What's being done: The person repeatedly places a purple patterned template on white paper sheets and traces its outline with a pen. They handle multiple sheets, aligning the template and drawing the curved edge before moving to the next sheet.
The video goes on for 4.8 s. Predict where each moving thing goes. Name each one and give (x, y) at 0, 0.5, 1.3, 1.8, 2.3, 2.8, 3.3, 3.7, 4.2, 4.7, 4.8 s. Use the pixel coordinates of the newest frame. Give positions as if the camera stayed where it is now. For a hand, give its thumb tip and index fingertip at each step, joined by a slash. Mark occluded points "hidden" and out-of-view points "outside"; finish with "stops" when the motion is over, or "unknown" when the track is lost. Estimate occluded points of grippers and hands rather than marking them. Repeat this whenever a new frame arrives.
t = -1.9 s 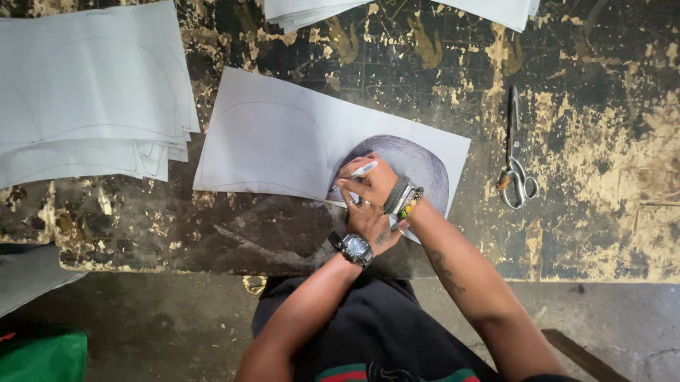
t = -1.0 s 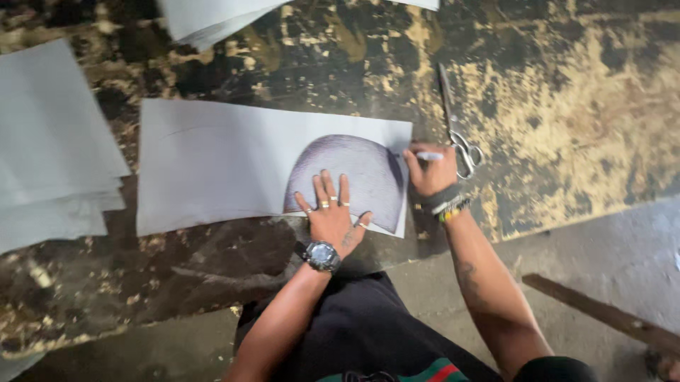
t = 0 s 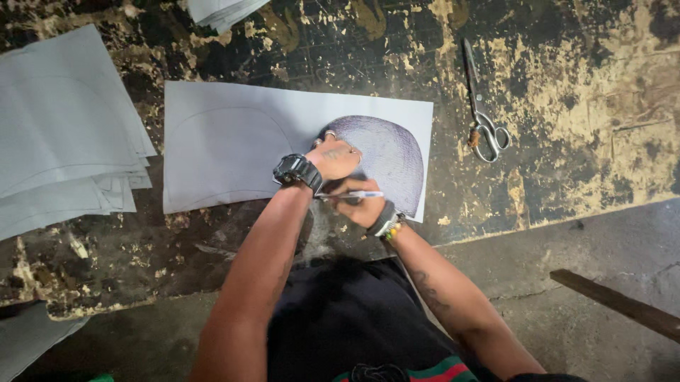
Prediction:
purple patterned template: (374, 159) (373, 161) (365, 158) (366, 157) (366, 158) (372, 178) (375, 176) (370, 176) (378, 185) (375, 194) (375, 193)
white pen: (354, 195) (344, 193) (417, 196) (447, 203) (473, 180) (453, 182) (436, 184) (440, 188) (446, 194) stops
white paper sheet: (295, 143) (295, 143) (295, 143) (295, 143) (295, 143) (311, 139) (310, 134) (37, 157) (41, 176) outside outside
left hand: (345, 162)/(350, 157) (347, 164)/(350, 157) (346, 163)/(349, 155) (344, 165)/(350, 159) (348, 185)/(346, 178) (237, 143)/(186, 135) (184, 154)/(176, 158) outside (67, 171)/(22, 174) (217, 30)/(197, 35) (221, 24)/(213, 34)
right hand: (336, 203)/(333, 196) (327, 200)/(323, 193) (394, 200)/(395, 200) (426, 209)/(433, 212) (443, 173)/(443, 173) (403, 186)/(430, 159) (416, 180)/(435, 164) (421, 183)/(440, 169) (426, 187)/(445, 168) (428, 195)/(447, 175) (429, 193)/(448, 174)

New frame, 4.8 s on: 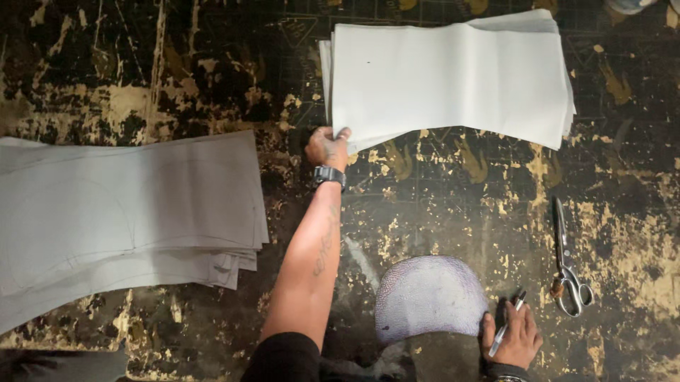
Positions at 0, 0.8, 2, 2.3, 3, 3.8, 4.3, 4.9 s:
purple patterned template: (431, 298) (417, 278) (323, 253) (384, 270) (350, 270) (314, 273) stops
white pen: (506, 325) (465, 310) (399, 244) (488, 300) (384, 294) (386, 293) stops
white paper sheet: (448, 80) (361, 192) (290, 247) (365, 252) (384, 261) stops
white paper sheet: hidden hidden (360, 150) (350, 171) stops
left hand: (345, 131)/(335, 134) (278, 294)/(272, 293) (211, 338)/(201, 339) (249, 317)/(240, 308) (331, 300)/(318, 281) (352, 302)/(327, 269) stops
right hand: (487, 316)/(509, 302) (440, 304)/(470, 291) (390, 234)/(402, 223) (468, 279)/(493, 275) (362, 301)/(377, 276) (371, 307)/(372, 279) stops

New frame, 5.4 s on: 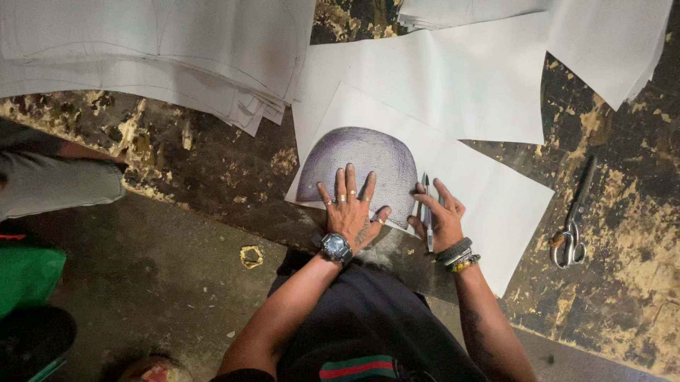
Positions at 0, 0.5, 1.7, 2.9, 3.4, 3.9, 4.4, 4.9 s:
white pen: (427, 212) (387, 178) (361, 125) (392, 239) (345, 210) (384, 208) (440, 231) (446, 234)
left hand: (388, 209)/(372, 173) (384, 211)/(366, 176) (386, 213)/(370, 180) (379, 191)/(370, 172) (384, 165)/(364, 172) (379, 167)/(373, 168) (378, 170)/(373, 171) (381, 183)/(372, 172)
right hand: (411, 221)/(417, 198) (363, 180)/(358, 173) (341, 126)/(348, 129) (368, 239)/(371, 233) (325, 212)/(325, 208) (365, 209)/(364, 206) (424, 230)/(427, 234) (436, 230)/(437, 237)

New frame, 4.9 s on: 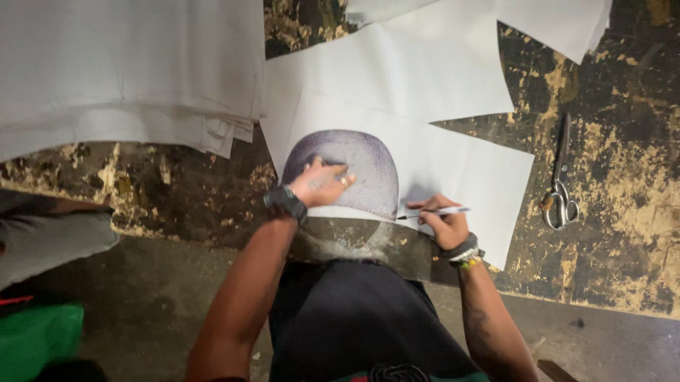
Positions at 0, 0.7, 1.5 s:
purple patterned template: (342, 172) (443, 177) (448, 180)
white pen: (433, 212) (541, 254) (537, 251)
left hand: (355, 176)/(348, 166) (456, 213)/(448, 176) (458, 218)/(455, 183)
right hand: (423, 210)/(425, 217) (533, 237)/(533, 234) (530, 237)/(531, 233)

